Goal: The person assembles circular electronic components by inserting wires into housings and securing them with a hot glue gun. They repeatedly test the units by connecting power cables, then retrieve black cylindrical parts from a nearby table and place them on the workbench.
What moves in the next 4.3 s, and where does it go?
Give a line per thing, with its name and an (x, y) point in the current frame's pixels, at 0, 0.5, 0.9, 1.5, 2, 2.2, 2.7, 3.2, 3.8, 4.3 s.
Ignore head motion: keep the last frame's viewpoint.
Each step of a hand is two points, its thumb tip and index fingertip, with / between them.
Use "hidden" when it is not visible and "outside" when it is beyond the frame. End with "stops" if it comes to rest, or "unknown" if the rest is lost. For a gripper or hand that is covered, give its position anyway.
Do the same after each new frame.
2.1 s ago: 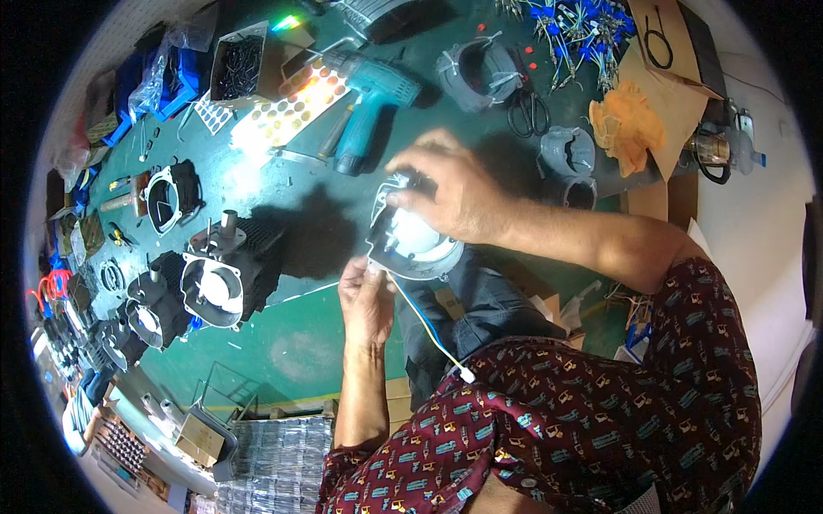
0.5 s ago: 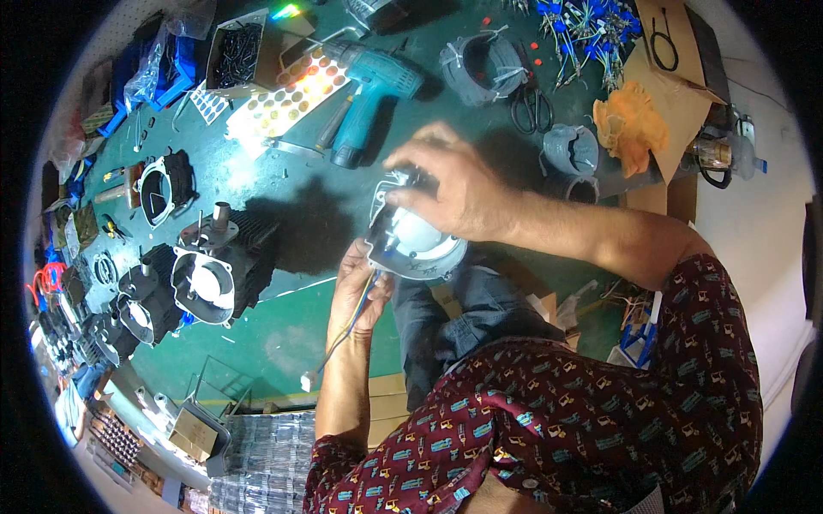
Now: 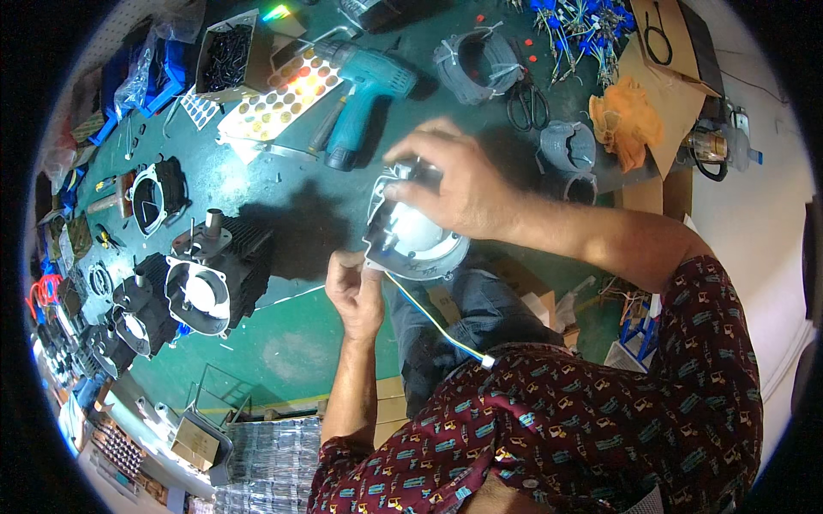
grey finned metal housing with wires: (415, 229) (414, 228) (416, 228) (423, 225) (421, 226) (425, 224) (429, 222) (442, 208) (431, 201) (424, 209)
grey finned metal housing with wires: (215, 275) (215, 275) (215, 275) (215, 275) (215, 275) (215, 275) (215, 275) (215, 275) (215, 275) (174, 246)
left hand: (376, 260)/(367, 264) (370, 258)/(379, 249) (376, 260)/(376, 260) (379, 255)/(382, 257) (375, 253)/(383, 261) (378, 259)/(387, 269) (388, 260)/(380, 263) (400, 250)/(417, 260) (212, 329)/(205, 325) (255, 280)/(246, 264)
right hand: (400, 192)/(397, 160) (397, 191)/(394, 159) (396, 193)/(397, 161) (412, 188)/(408, 156) (414, 189)/(411, 157) (416, 190)/(417, 158) (426, 185)/(427, 154) (432, 173)/(425, 142) (445, 150)/(438, 104) (172, 248)/(144, 217)

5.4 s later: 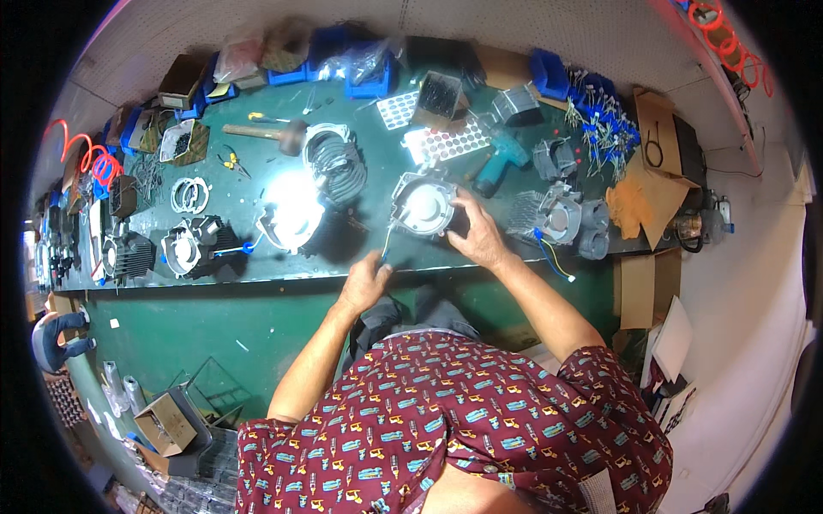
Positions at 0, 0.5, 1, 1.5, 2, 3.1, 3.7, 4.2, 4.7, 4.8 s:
left hand: (388, 267)/(384, 254) (375, 270)/(367, 266) (375, 254)/(376, 248) (397, 216)/(397, 211) (384, 223)/(386, 221) (376, 237)/(373, 237) (376, 234)/(376, 233) (376, 250)/(372, 242) stops
right hand: (451, 231)/(455, 199) (368, 291)/(366, 297) (382, 283)/(389, 285) (397, 293)/(411, 290) (415, 178)/(421, 159) (404, 183)/(407, 169) stops

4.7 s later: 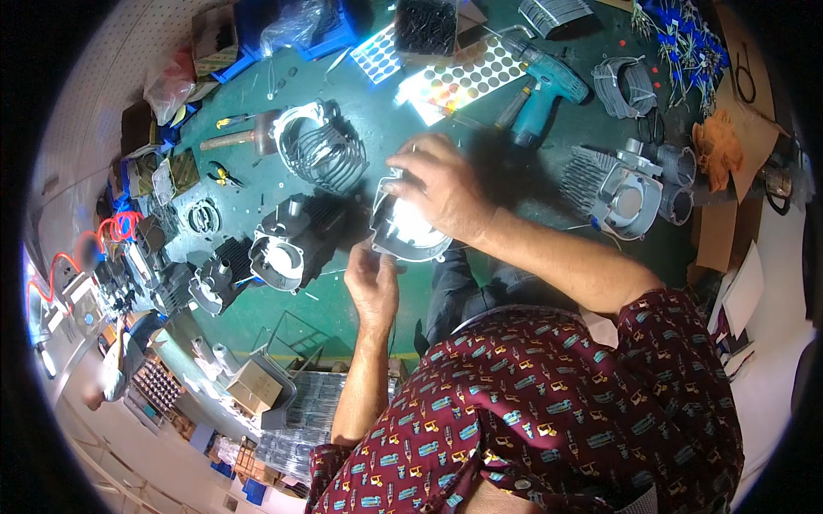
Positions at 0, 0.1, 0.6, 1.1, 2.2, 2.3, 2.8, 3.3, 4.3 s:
grey finned metal housing with wires: (411, 220) (411, 224) (411, 233) (415, 229) (421, 227) (421, 226) (425, 222) (424, 223) (427, 231)
left hand: (388, 249)/(385, 243) (386, 251)/(385, 247) (386, 257)/(385, 253) (385, 258)/(387, 249) (387, 255)/(387, 252) (387, 256)/(386, 252) (395, 250)/(393, 249) (394, 250)/(405, 252) (397, 258)/(401, 263)
right hand: (395, 186)/(395, 162) (394, 193)/(394, 169) (392, 208)/(391, 184) (394, 202)/(395, 178) (400, 199)/(400, 174) (399, 198)/(400, 174) (403, 195)/(406, 171) (404, 197)/(406, 173) (407, 213)/(407, 190)

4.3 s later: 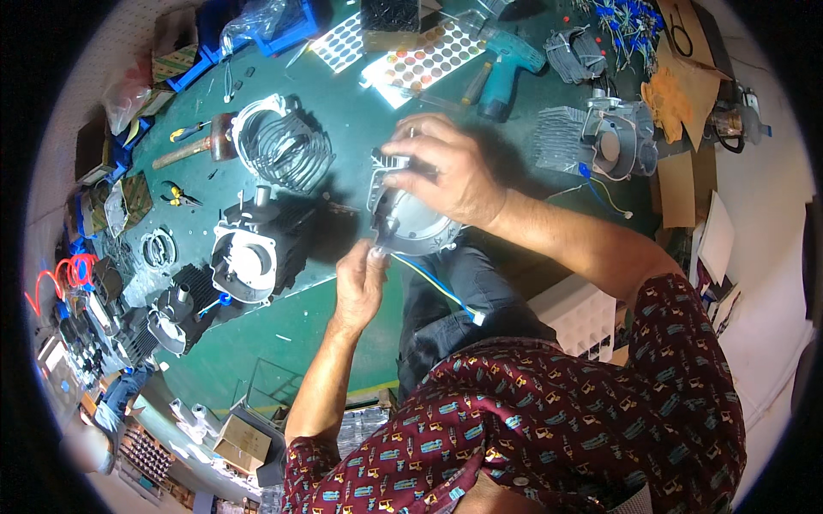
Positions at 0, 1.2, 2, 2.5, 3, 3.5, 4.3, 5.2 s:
grey finned metal housing with wires: (414, 208) (409, 192) (404, 191) (399, 182) (413, 175) stops
grey finned metal housing with wires: (253, 252) (253, 252) (253, 252) (253, 252) (270, 237) (234, 267) (234, 267) (247, 260)
left hand: (381, 249)/(386, 258) (390, 243)/(378, 245) (369, 230)/(383, 248) (239, 312)/(215, 294) (263, 292)/(249, 291) (254, 297)/(248, 290) (260, 250)/(259, 239) (254, 263)/(255, 254)
right hand: (394, 181)/(392, 153) (384, 155)/(383, 132) (374, 158)/(372, 134) (379, 134)/(372, 91) (265, 323)/(272, 320) (254, 329)/(255, 331) (272, 336)/(284, 328) (246, 215)/(247, 189)

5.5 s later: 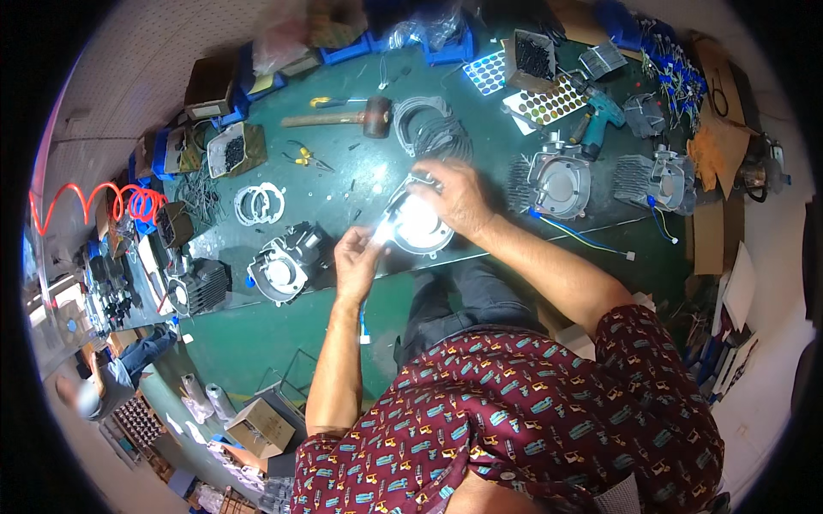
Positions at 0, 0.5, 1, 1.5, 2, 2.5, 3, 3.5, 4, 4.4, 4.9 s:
left hand: (381, 237)/(378, 232) (381, 248)/(375, 245) (380, 249)/(378, 240) (378, 250)/(379, 245) (378, 253)/(376, 246) (381, 258)/(374, 252) (381, 262)/(380, 260) (382, 263)/(376, 263) (383, 265)/(378, 267) (381, 263)/(377, 264) (382, 258)/(391, 261)
right hand: (414, 188)/(417, 171) (407, 195)/(410, 176) (405, 193)/(409, 177) (404, 198)/(408, 182) (403, 198)/(407, 180) (405, 195)/(409, 178) (399, 203)/(402, 187) (398, 206)/(401, 189) (396, 214)/(400, 196) (397, 216)/(400, 198) (403, 205)/(407, 187)

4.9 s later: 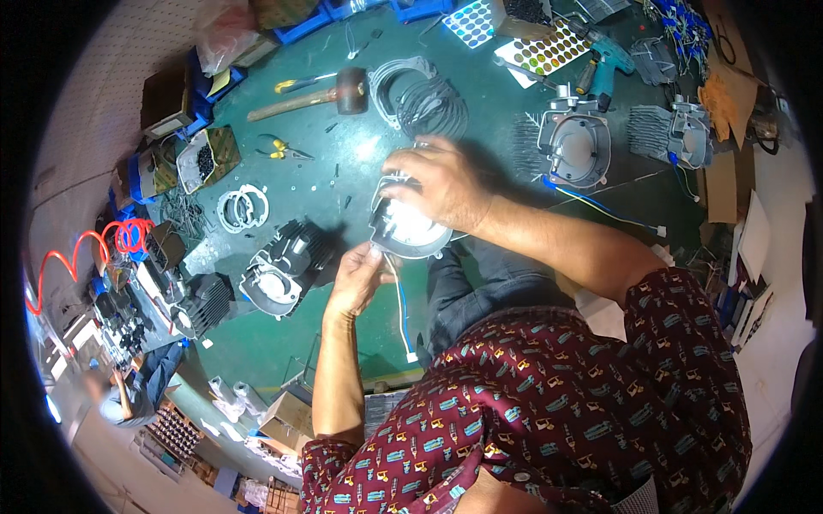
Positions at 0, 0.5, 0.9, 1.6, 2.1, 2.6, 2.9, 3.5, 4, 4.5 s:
left hand: (378, 250)/(389, 250) (382, 248)/(374, 248) (383, 250)/(381, 237) (378, 248)/(384, 242) (385, 249)/(390, 254) (384, 250)/(375, 255) (382, 245)/(387, 258) (375, 244)/(386, 253) (379, 245)/(372, 245) (383, 250)/(390, 248)

